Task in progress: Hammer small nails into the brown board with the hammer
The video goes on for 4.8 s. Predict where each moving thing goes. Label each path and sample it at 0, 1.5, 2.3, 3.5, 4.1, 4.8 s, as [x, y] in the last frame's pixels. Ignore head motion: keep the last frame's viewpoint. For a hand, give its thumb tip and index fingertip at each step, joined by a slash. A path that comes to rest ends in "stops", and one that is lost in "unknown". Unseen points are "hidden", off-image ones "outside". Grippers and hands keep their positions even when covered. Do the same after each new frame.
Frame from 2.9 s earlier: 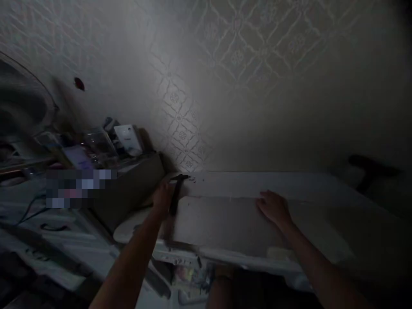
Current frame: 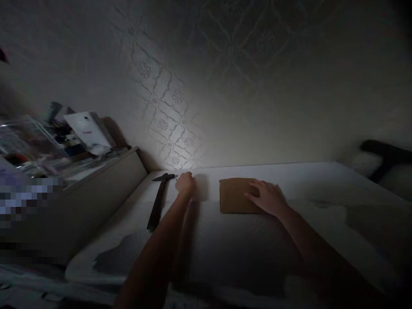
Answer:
left hand: [192, 179]/[191, 176] [227, 192]/[227, 193] unknown

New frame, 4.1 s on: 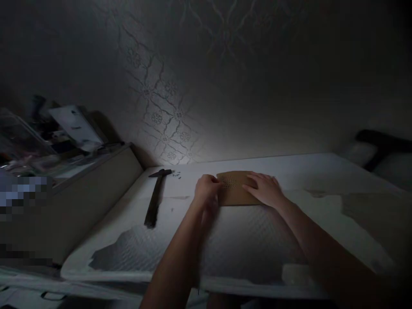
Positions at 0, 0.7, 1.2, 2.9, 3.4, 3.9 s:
dark hammer: [156, 195] [156, 195] [156, 195] [148, 194] [200, 163] [275, 162]
left hand: [221, 185]/[218, 185] [225, 188]/[224, 192] [225, 187]/[224, 190] [149, 202]/[150, 202] [194, 181]/[203, 188] [242, 187]/[247, 191]
right hand: [244, 186]/[246, 177] [244, 185]/[246, 177] [244, 185]/[246, 177] [258, 194]/[251, 189] [219, 175]/[213, 177] [268, 165]/[274, 158]

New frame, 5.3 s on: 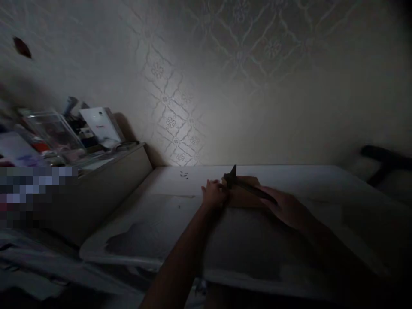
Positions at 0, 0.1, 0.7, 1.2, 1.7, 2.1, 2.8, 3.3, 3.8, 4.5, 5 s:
left hand: [227, 193]/[226, 190] [227, 193]/[226, 191] [227, 193]/[227, 191] [227, 193]/[227, 191] [227, 193]/[227, 191] [227, 193]/[227, 192] [226, 193]/[224, 186] stops

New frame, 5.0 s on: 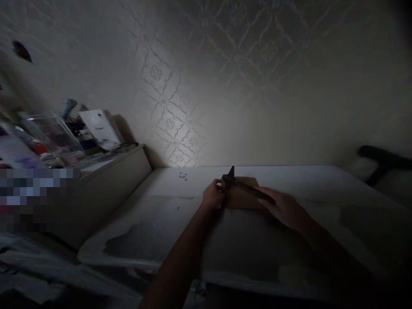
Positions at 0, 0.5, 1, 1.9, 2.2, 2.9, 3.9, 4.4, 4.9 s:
dark hammer: [251, 191] [251, 190] [251, 190] [251, 190] [250, 190] [250, 191] [283, 187] [296, 186] [297, 187]

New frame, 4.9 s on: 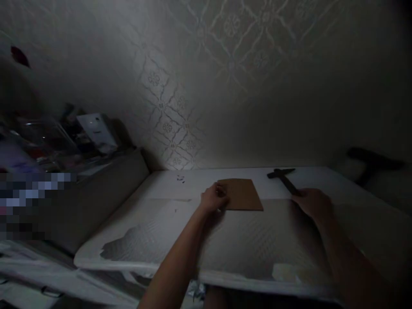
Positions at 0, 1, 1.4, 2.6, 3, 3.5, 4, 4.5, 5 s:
dark hammer: [292, 188] [297, 197] [297, 197] [297, 197] [297, 197] [297, 197] [293, 190] [286, 184] [257, 187]
right hand: [293, 197]/[294, 194] [252, 197]/[248, 190] [252, 197]/[248, 190] [251, 196]/[248, 189] [252, 196]/[249, 190] [252, 197]/[249, 190] [286, 192]/[292, 183] [288, 191]/[290, 179] [267, 196]/[258, 185]

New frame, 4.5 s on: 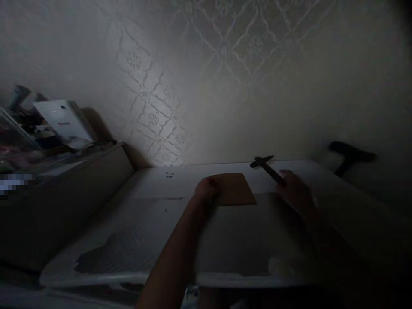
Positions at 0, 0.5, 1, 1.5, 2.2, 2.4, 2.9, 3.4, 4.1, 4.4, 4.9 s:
dark hammer: [277, 178] [251, 182] [247, 186] stops
right hand: [279, 184]/[281, 172] [260, 190]/[251, 180] [256, 193]/[245, 183] stops

